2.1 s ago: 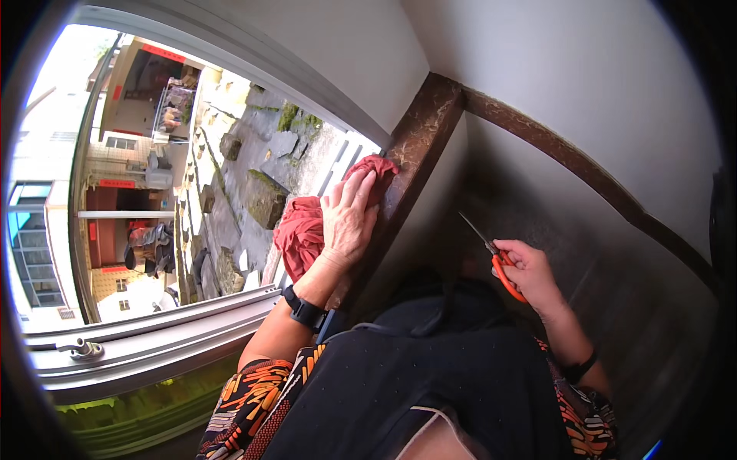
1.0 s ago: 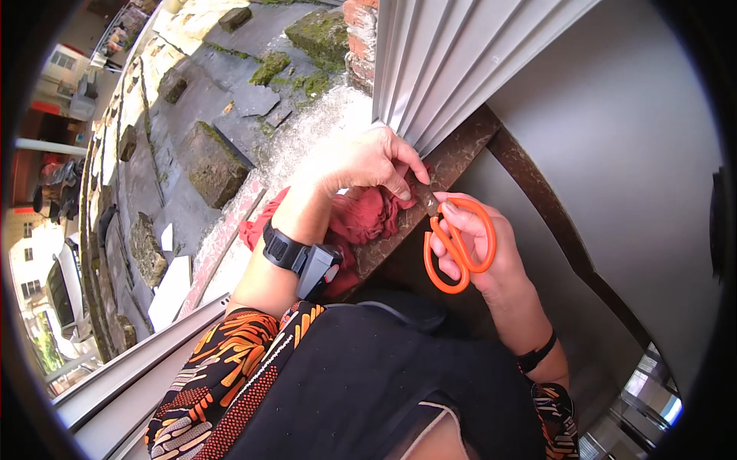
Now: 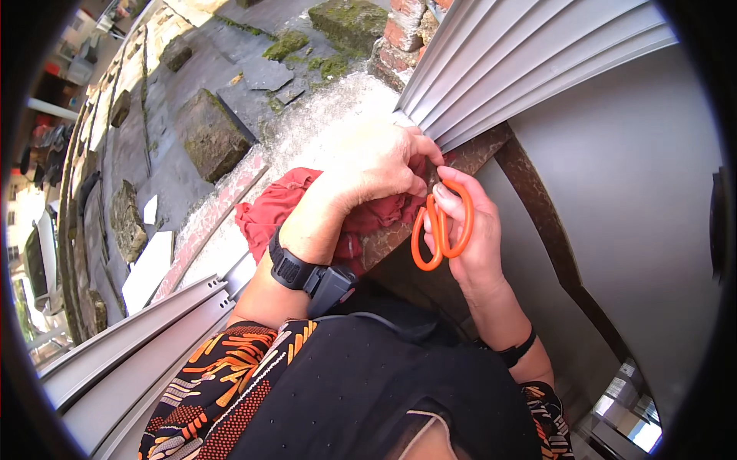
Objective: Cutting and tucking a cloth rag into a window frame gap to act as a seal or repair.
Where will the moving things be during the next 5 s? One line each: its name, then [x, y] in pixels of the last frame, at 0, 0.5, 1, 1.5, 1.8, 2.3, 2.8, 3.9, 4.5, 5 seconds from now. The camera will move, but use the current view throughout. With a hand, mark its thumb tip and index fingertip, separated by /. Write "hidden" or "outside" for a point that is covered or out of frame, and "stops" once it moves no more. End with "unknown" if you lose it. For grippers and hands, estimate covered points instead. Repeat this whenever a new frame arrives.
orange-handled scissors: [438, 205] [440, 194] [472, 209] [465, 212] [410, 205] [410, 210] [424, 205] [466, 205] [418, 194] [400, 213]
left hand: [418, 182]/[432, 152] [423, 178]/[435, 153] [415, 167]/[426, 136] [397, 161]/[403, 148] [407, 154]/[412, 144] [414, 159]/[416, 139] [401, 159]/[410, 146] [410, 173]/[411, 155] [404, 147]/[405, 144] [413, 184]/[399, 191]
right hand: [444, 184]/[437, 165] [400, 227]/[451, 165] [439, 228]/[464, 198] [442, 231]/[460, 205] [407, 210]/[405, 190] [410, 220]/[408, 196] [420, 215]/[421, 192] [439, 225]/[458, 197] [411, 205]/[417, 180] [402, 211]/[404, 194]

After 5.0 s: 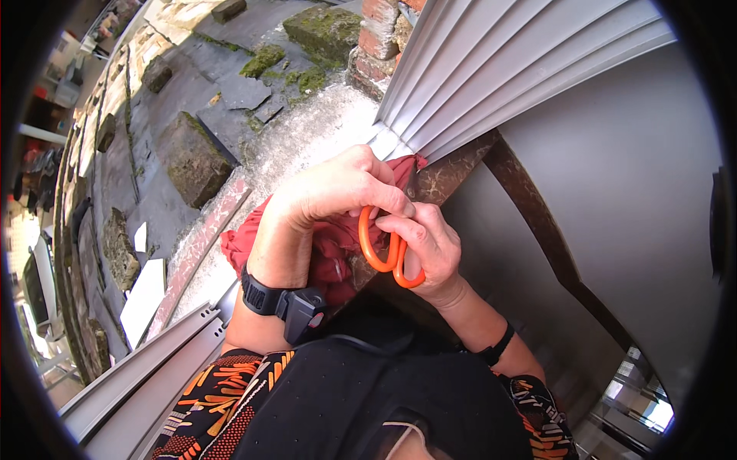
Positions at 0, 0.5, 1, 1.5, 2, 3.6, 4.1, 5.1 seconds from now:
orange-handled scissors: [388, 233] [397, 229] [377, 227] [382, 135] [383, 152] [378, 211] [384, 190] [377, 201]
red cloth rag: [332, 239] [332, 239] [332, 239] [332, 239] [332, 239] [283, 239] [276, 245] [276, 242]
left hand: [399, 202]/[385, 209] [391, 199]/[383, 205] [383, 189]/[378, 197] [415, 148]/[403, 140] [354, 172]/[404, 134] [357, 249]/[368, 226] [369, 212]/[382, 204] [365, 232]/[376, 220]
right hand: [390, 231]/[390, 216] [407, 212]/[393, 207] [382, 221]/[374, 209] [381, 199]/[400, 135] [409, 160]/[384, 161] [390, 173]/[375, 182] [400, 155]/[382, 177] [395, 165]/[379, 186]

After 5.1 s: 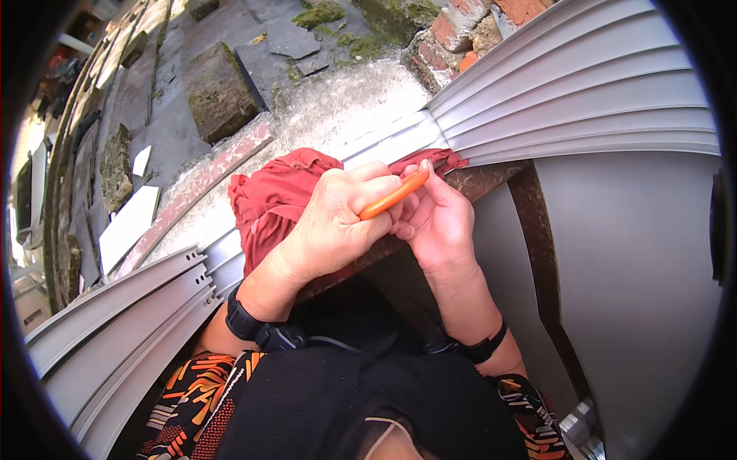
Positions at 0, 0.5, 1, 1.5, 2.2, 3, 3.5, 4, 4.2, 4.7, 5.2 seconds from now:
orange-handled scissors: [403, 187] [403, 161] [407, 181] [410, 169] [406, 167] [400, 171] [403, 171] [415, 181] [403, 175] [397, 184] [391, 187]
red cloth rag: [290, 201] [292, 198] [298, 198] [292, 197] [292, 194] [287, 203] [283, 207] [279, 216] stops
left hand: [385, 216]/[400, 207] [376, 190]/[383, 193] [380, 215]/[382, 220] [387, 201]/[387, 204] [375, 212]/[383, 210] [371, 206]/[377, 205] [378, 206]/[381, 209] [374, 208]/[379, 211] [364, 202]/[370, 202] [342, 229]/[351, 229] [357, 239]/[367, 236]
right hand: [428, 158]/[407, 173] [429, 152]/[405, 163] [429, 163]/[407, 181] [432, 158]/[404, 171] [436, 154]/[407, 179] [435, 153]/[422, 192] [445, 149]/[429, 195] [445, 150]/[427, 191] [440, 150]/[421, 183] [439, 170]/[412, 193] [428, 161]/[401, 186]

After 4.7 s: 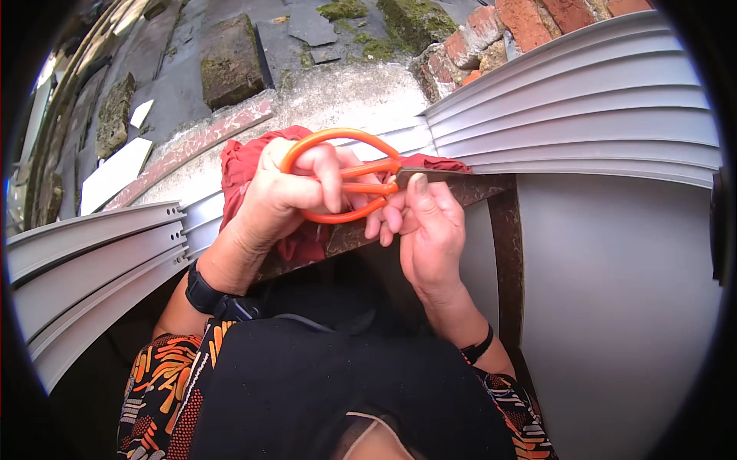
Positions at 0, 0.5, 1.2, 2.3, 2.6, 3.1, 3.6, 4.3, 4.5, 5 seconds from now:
orange-handled scissors: [382, 176] [376, 180] [378, 192] [391, 179] [388, 177] [378, 188] [392, 175] [408, 165] [425, 195] [388, 191]
red cloth rag: [263, 178] [263, 178] [278, 176] [271, 181] [278, 178] [280, 176] [276, 172] [294, 173] [310, 166] [300, 167]
left hand: [324, 207]/[332, 209] [335, 221]/[345, 220] [333, 226]/[342, 228] [354, 211]/[355, 216] [357, 212]/[359, 214] [344, 219]/[387, 184] [368, 203]/[387, 194] [393, 207]/[427, 160] [441, 222]/[441, 194] [409, 215]/[408, 187]
right hand: [423, 171]/[394, 190] [414, 164]/[384, 183] [418, 176]/[389, 195] [425, 165]/[405, 191] [419, 165]/[398, 192] [413, 167]/[384, 197] [396, 205]/[417, 180] [404, 168]/[414, 157] [400, 171]/[416, 163] [379, 175]/[392, 169]

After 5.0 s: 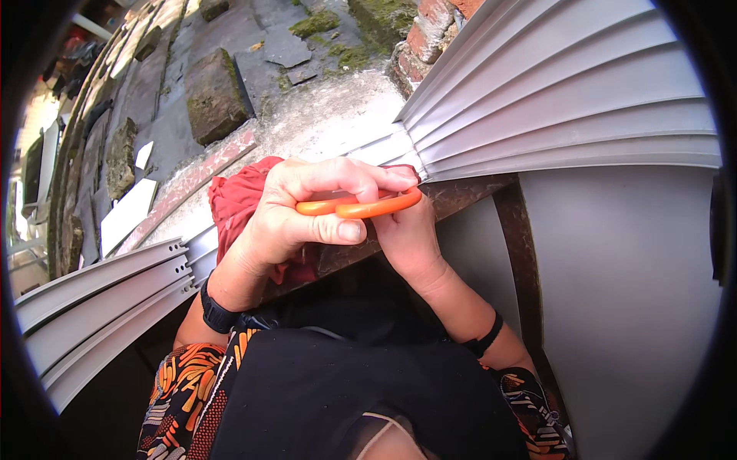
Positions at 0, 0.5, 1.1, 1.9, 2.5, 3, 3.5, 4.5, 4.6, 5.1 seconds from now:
orange-handled scissors: [366, 205] [361, 221] [369, 216] [424, 244] [430, 252] [427, 209] [426, 232] [426, 237] [423, 228] [432, 223]
red cloth rag: [253, 201] [262, 197] [275, 232] [275, 232] [330, 219] [341, 213] [332, 217] [324, 218] [323, 213] [327, 211]
left hand: [367, 236]/[370, 204] [344, 240]/[352, 229] [374, 243]/[378, 222] [434, 259]/[421, 236] [401, 95]/[402, 100] [403, 101]/[404, 105] [399, 106]/[394, 110] [394, 95]/[394, 101] [393, 95]/[393, 101] [392, 88]/[392, 93]
right hand: [365, 186]/[380, 177] [379, 194]/[386, 190] [375, 207]/[373, 171] [416, 238]/[413, 211] [412, 274]/[436, 238] [416, 223]/[432, 195] [422, 246]/[438, 220] [423, 250]/[434, 222] [422, 248]/[436, 218] [424, 243]/[440, 212]

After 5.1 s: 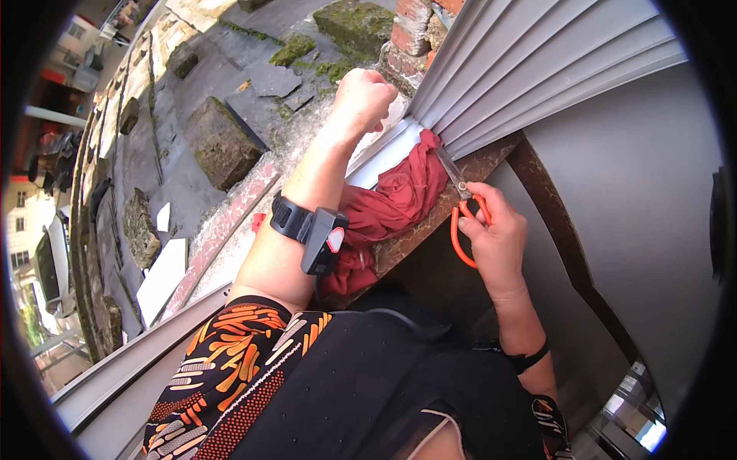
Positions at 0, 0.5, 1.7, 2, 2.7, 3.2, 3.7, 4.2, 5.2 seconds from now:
orange-handled scissors: [465, 198] [419, 216] [448, 176] [399, 215] [435, 216] [426, 223] [495, 255] [473, 240] [414, 238]
red cloth rag: [378, 209] [365, 222] [368, 217] [355, 227] [365, 222] [359, 224] [383, 218] [385, 220] [380, 215]
left hand: [390, 88]/[390, 93] [377, 71]/[380, 75] [377, 70]/[380, 72] [377, 74]/[379, 75] [380, 76]/[383, 75] stops
right hand: [464, 218]/[469, 186] [429, 228]/[424, 203] [451, 180]/[456, 173] [414, 222]/[413, 203] [445, 231]/[445, 206] [435, 244]/[433, 214] [496, 281]/[501, 241] [486, 280]/[484, 227] [435, 247]/[425, 226]

